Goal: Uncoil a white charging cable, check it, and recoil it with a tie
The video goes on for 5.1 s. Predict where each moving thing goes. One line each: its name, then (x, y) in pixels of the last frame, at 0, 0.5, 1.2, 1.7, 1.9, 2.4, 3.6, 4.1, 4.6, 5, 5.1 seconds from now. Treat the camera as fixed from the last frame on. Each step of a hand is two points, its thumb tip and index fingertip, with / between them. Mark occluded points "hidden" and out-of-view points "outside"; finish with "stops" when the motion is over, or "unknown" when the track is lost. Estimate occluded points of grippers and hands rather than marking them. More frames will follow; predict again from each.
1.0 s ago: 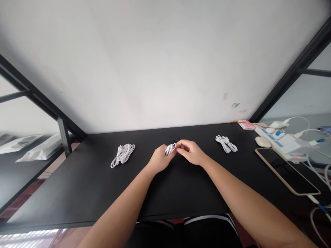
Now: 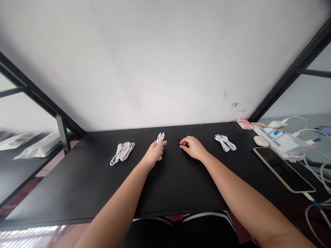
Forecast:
white charging cable: (160, 141) (166, 142) (166, 142) (164, 143) (161, 140) (162, 141) (166, 143) stops
black twist tie: (178, 141) (178, 142) (178, 142) (176, 142) (175, 141) (177, 141) (173, 147) stops
left hand: (166, 142)/(165, 143) (168, 142)/(169, 150) (170, 153)/(171, 149) (172, 143)/(166, 155) (170, 139)/(168, 151) (171, 141)/(165, 151) (172, 149)/(167, 155) (173, 145)/(171, 155) (172, 147)/(171, 152) (173, 148)/(168, 152) (172, 148)/(167, 152)
right hand: (181, 146)/(180, 145) (179, 143)/(180, 145) (178, 139)/(181, 140) (178, 141)/(179, 141) (178, 142)/(178, 142) (179, 142)/(178, 143) (174, 150)/(174, 151) (177, 146)/(176, 148) (176, 149)/(176, 151) stops

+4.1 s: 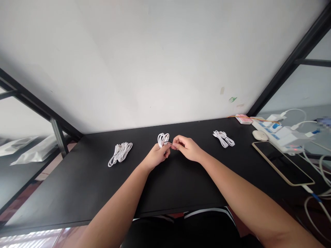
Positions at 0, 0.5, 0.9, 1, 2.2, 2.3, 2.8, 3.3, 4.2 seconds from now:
white charging cable: (163, 141) (164, 142) (164, 141) (164, 141) (170, 144) (169, 143) (171, 143) (171, 138) (171, 140)
black twist tie: (170, 145) (170, 146) (170, 145) (170, 146) (164, 148) (164, 148) (166, 148) (171, 144) (169, 144)
right hand: (175, 145)/(174, 146) (173, 147)/(173, 149) (172, 148)/(170, 146) (172, 148)/(171, 148) (169, 149)/(169, 149) (170, 148)/(168, 149) (170, 148)/(172, 148) (172, 143)/(179, 143) (173, 146)/(170, 138)

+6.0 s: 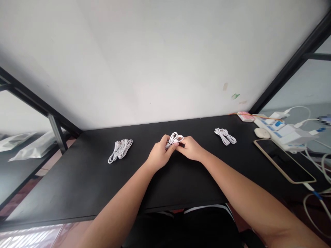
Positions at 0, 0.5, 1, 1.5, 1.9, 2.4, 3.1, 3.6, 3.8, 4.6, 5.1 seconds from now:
white charging cable: (173, 140) (172, 139) (168, 137) (168, 136) (169, 138) (166, 136) (169, 137) (166, 137) (166, 136) (170, 138) (165, 135)
left hand: (177, 144)/(173, 144) (177, 143)/(173, 146) (173, 139)/(171, 147) (171, 138)/(169, 149) (172, 138)/(168, 150) (169, 134)/(168, 147) (171, 137)/(169, 150) (169, 135)/(167, 148) (167, 133)/(167, 147) (171, 139)/(169, 152) (166, 134)/(167, 147)
right hand: (174, 146)/(175, 150) (175, 147)/(173, 150) (172, 146)/(172, 146) (173, 143)/(176, 147) (174, 142)/(176, 145) (171, 150)/(172, 149) (172, 141)/(177, 142) (174, 143)/(171, 144) (174, 146)/(170, 146) (171, 144)/(177, 147) (173, 148)/(173, 146)

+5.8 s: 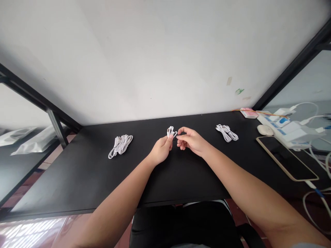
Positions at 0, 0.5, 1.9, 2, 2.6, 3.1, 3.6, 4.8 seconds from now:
left hand: (172, 134)/(170, 147) (171, 133)/(169, 146) (170, 132)/(168, 143) (169, 131)/(168, 142) (168, 130)/(168, 141) (171, 133)/(169, 145) (171, 132)/(170, 144) (174, 137)/(172, 137)
right hand: (176, 136)/(179, 135) (180, 136)/(177, 134) (174, 141)/(174, 140) (173, 143)/(172, 140) (174, 140)/(172, 141) (175, 139)/(177, 138) (173, 136)/(175, 139) (173, 142)/(174, 145)

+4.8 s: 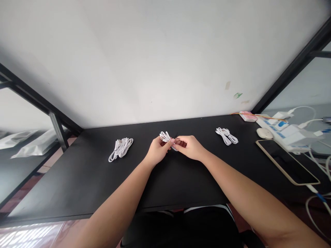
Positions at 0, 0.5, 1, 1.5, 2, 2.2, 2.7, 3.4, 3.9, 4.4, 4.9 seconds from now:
white charging cable: (168, 139) (169, 140) (174, 143) (187, 138) (215, 136) (218, 137) (221, 141) stops
black twist tie: (171, 141) (172, 142) (176, 144) (190, 140) (217, 138) stops
left hand: (174, 140)/(172, 141) (174, 141)/(169, 139) (175, 151)/(168, 137) (176, 152)/(168, 137) unknown
right hand: (173, 145)/(174, 148) (176, 146)/(178, 147) (180, 146)/(181, 147) (193, 141)/(196, 144) (219, 141)/(223, 143) (223, 142)/(229, 146) (201, 127)/(205, 130) (175, 144)/(177, 133) (178, 141)/(177, 133) stops

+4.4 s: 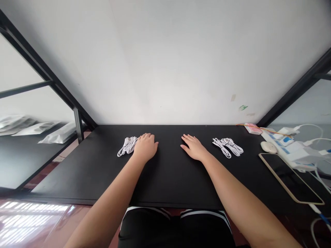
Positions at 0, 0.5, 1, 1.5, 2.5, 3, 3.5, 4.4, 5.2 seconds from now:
white charging cable: (131, 145) (131, 145) (134, 140) (137, 140) (176, 134) (178, 138) (180, 139) stops
left hand: (157, 143)/(155, 139) (141, 147)/(141, 142) (136, 145)/(136, 141) (135, 144)/(136, 143) (174, 136)/(174, 136) (177, 140)/(178, 140) (179, 141)/(180, 141) (180, 143)/(180, 143) (179, 143)/(179, 144)
right hand: (181, 145)/(181, 138) (181, 145)/(181, 138) (182, 145)/(181, 138) (182, 145)/(181, 138) (181, 145)/(181, 138) (182, 143)/(179, 137) (180, 138)/(179, 140) stops

